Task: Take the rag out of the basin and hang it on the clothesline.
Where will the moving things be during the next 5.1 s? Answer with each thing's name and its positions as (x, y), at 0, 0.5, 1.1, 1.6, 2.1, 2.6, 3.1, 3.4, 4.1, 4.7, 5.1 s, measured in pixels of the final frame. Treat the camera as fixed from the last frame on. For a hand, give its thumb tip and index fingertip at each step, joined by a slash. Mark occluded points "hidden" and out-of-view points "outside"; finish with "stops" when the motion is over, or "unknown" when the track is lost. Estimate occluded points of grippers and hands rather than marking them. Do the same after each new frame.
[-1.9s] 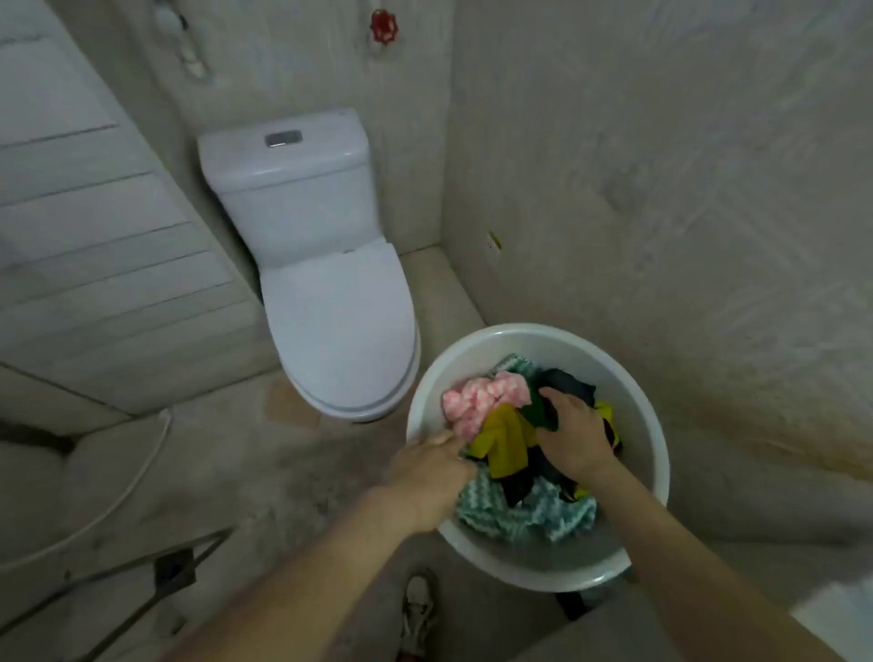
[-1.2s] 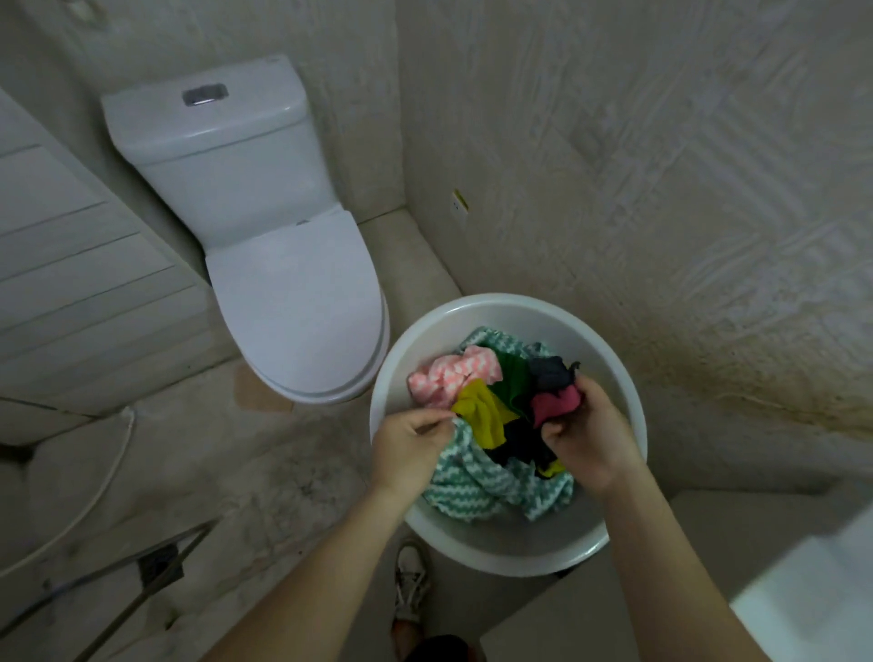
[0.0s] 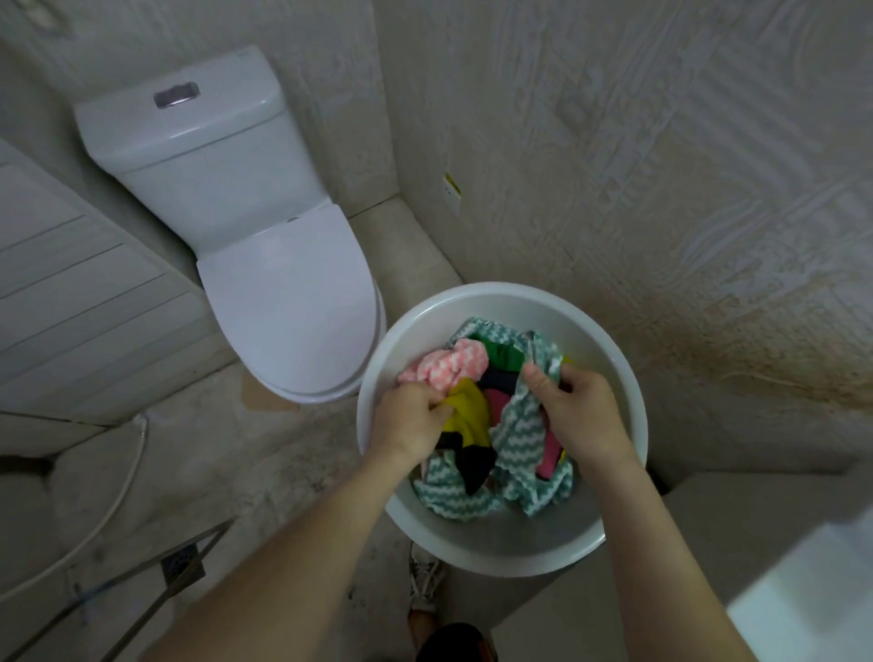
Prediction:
yellow and black rag: (467, 426) (420, 391) hidden hidden hidden hidden hidden outside outside outside outside
magenta rag with black trim: (548, 450) (529, 450) (188, 583) outside outside outside outside outside outside outside outside
green and white zigzag rag: (527, 416) (499, 382) (130, 475) hidden outside outside outside outside outside outside outside
left hand: (452, 404)/(443, 415) (446, 297)/(448, 356) outside unknown
right hand: (526, 358)/(560, 398) (464, 340)/(487, 287) outside/(21, 312) unknown

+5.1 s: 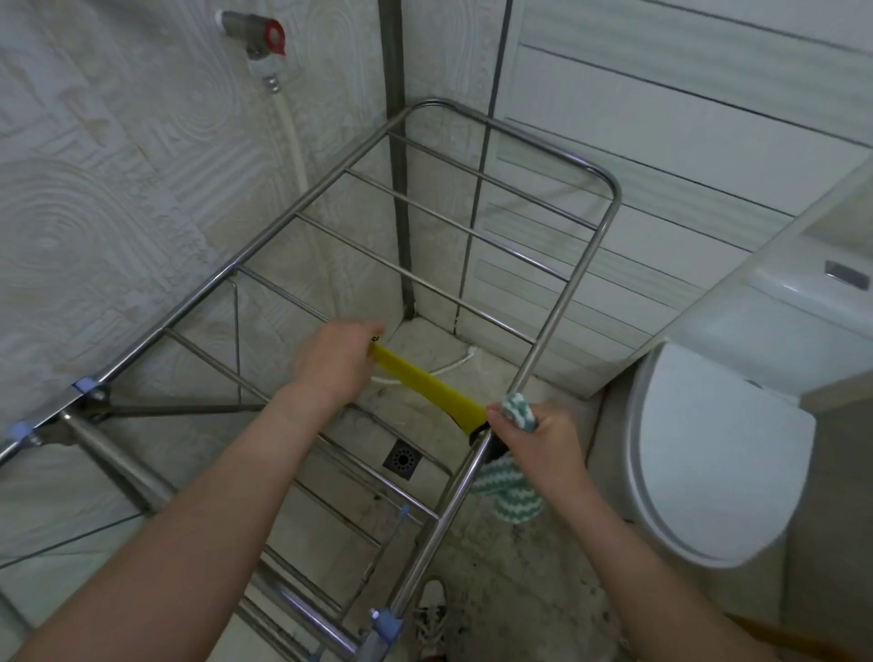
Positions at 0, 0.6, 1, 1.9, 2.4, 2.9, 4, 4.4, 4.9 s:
yellow and black rag: (430, 390) (411, 390) stops
magenta rag with black trim: (542, 514) (626, 590) outside outside (325, 499) (342, 513) (349, 497) (348, 481) (242, 643)
green and white zigzag rag: (507, 478) (583, 512) outside outside (237, 547) (280, 483) (281, 474) (283, 481) (236, 595)
left hand: (368, 350)/(382, 332) (572, 504)/(575, 504) (480, 599)/(517, 546) (130, 611)/(148, 624) (242, 467)/(253, 461) (303, 411)/(294, 434) (298, 405)/(287, 417) (313, 421)/(295, 409) (218, 567)/(209, 511)
right hand: (490, 409)/(498, 437) (608, 429)/(564, 447) (595, 554)/(570, 507) (431, 351)/(424, 358) (389, 384)/(380, 369) (404, 492)/(425, 514) (434, 500)/(439, 502) (412, 503)/(425, 496) (302, 542)/(287, 533)

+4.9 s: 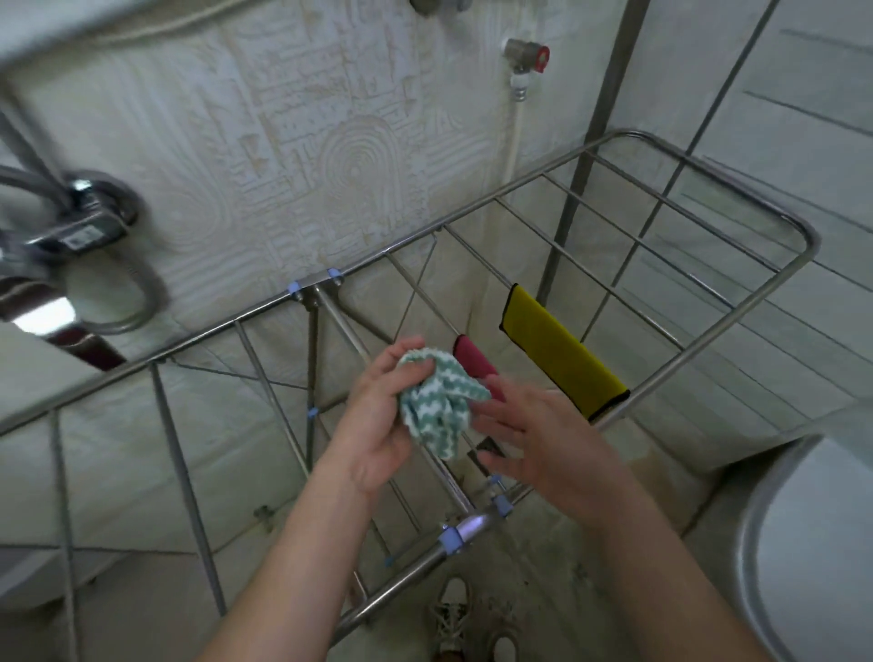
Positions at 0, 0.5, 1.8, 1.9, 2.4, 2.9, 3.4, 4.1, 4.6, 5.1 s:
green and white zigzag rag: (439, 400) (422, 482) (426, 436) (444, 428) (452, 447) (426, 440) (425, 442) (405, 427) stops
left hand: (440, 372)/(434, 344) (413, 522)/(427, 491) (382, 369)/(392, 366) (402, 356)/(409, 351) (428, 369)/(434, 349) (434, 441)/(409, 395) (451, 462)/(409, 392) (527, 488)/(557, 483) outside outside
right hand: (493, 381)/(474, 381) (477, 413)/(461, 425) (459, 454)/(465, 459) (476, 446)/(486, 448) (495, 449)/(497, 429) (444, 483)/(454, 475) (459, 486)/(460, 473) (653, 568)/(634, 575) outside outside

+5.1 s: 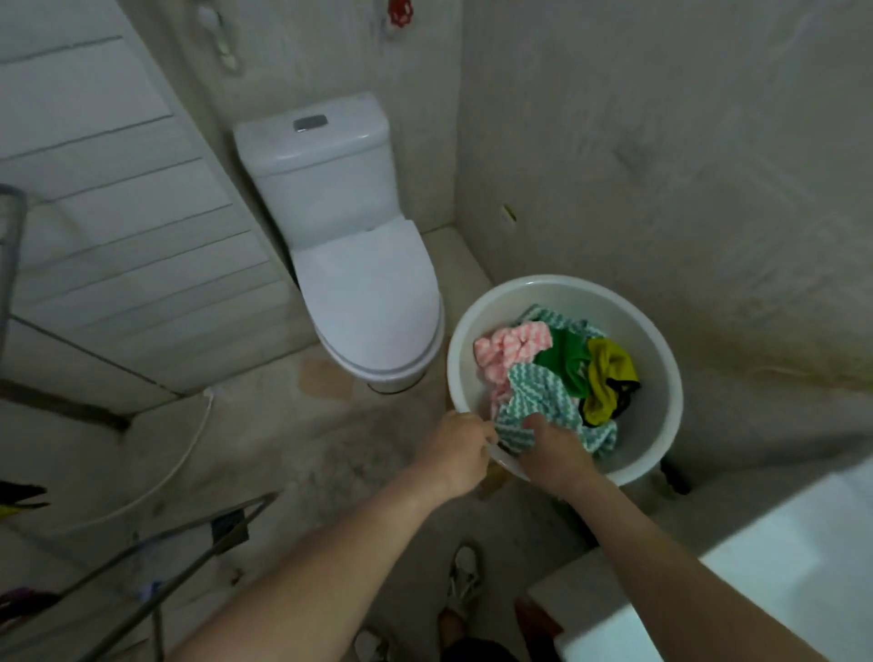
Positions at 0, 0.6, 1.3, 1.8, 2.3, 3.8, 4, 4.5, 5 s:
solid green rag: (565, 359) (565, 359) (564, 341) (588, 318) (603, 364) (221, 489) (130, 599) outside outside
green and white zigzag rag: (536, 403) (538, 409) (524, 390) (533, 380) (566, 372) (131, 564) outside outside outside
pink and white zigzag rag: (510, 349) (510, 349) (510, 349) (511, 333) (527, 356) (156, 345) (126, 423) outside outside
left hand: (480, 440)/(497, 435) (514, 403)/(520, 412) (493, 347)/(500, 351) (519, 332)/(530, 336) (566, 280)/(581, 274) (135, 408)/(108, 458) (78, 543)/(33, 569) outside outside
right hand: (524, 452)/(525, 428) (528, 428)/(537, 442) (595, 323)/(584, 321) (628, 271)/(606, 255) (553, 315)/(558, 308) (178, 381)/(68, 345) (54, 466)/(51, 454) outside outside

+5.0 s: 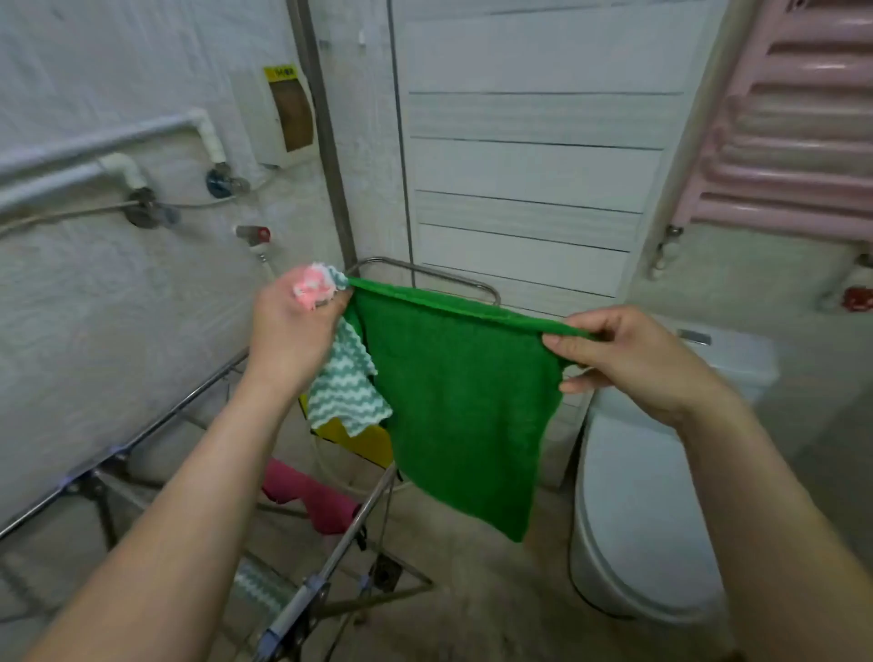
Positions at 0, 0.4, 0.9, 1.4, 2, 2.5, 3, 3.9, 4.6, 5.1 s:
solid green rag: (464, 396) (394, 272) (353, 328) (389, 336) (387, 388) (378, 363) (373, 354) (368, 350) (260, 336) (260, 336)
green and white zigzag rag: (344, 382) (321, 308) (302, 342) (332, 355) (338, 371) (325, 383) (317, 377) (308, 379) (324, 338) (367, 355)
pink and white zigzag rag: (314, 287) (266, 223) (265, 281) (316, 299) (326, 324) (326, 338) (321, 333) (318, 336) (298, 318) (331, 358)
left hand: (350, 287)/(345, 303) (289, 227)/(291, 232) (284, 292)/(282, 293) (332, 313)/(327, 312) (336, 335)/(326, 342) (343, 350)/(325, 354) (325, 345)/(316, 345) (323, 347)/(310, 354) (318, 306)/(315, 310) (314, 324)/(331, 338)
right hand: (542, 342)/(532, 350) (443, 234)/(430, 243) (389, 301)/(379, 311) (427, 319)/(422, 326) (435, 358)/(439, 358) (424, 381)/(434, 388) (424, 382)/(436, 381) (417, 380)/(427, 385) (401, 356)/(408, 353) (378, 328)/(373, 336)

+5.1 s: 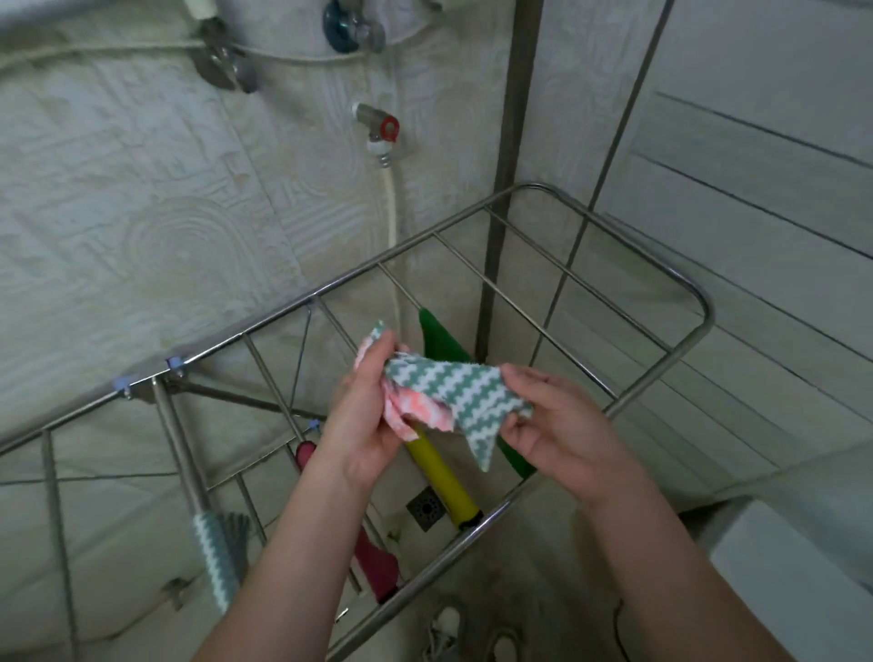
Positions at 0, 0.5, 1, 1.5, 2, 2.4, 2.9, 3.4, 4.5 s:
green and white zigzag rag: (467, 396) (477, 446) (340, 472) (229, 378) (279, 398) (270, 386) (257, 372) (170, 350) (170, 350)
pink and white zigzag rag: (406, 403) (395, 502) (236, 521) (93, 459) (182, 442) (214, 432) (251, 420) (183, 402) (172, 429)
left hand: (400, 329)/(422, 350) (446, 466)/(439, 415) (289, 440)/(291, 443) (134, 378)/(152, 390) (190, 373)/(200, 383) (190, 374)/(189, 349) (273, 405)/(261, 362) (165, 379)/(174, 364) (134, 428)/(149, 420)
right hand: (498, 373)/(487, 376) (470, 390)/(458, 402) (330, 470)/(318, 428) (281, 355)/(287, 346) (296, 347)/(304, 344) (265, 343)/(290, 329) (263, 373)/(260, 373) (194, 371)/(188, 393) (156, 374)/(147, 387)

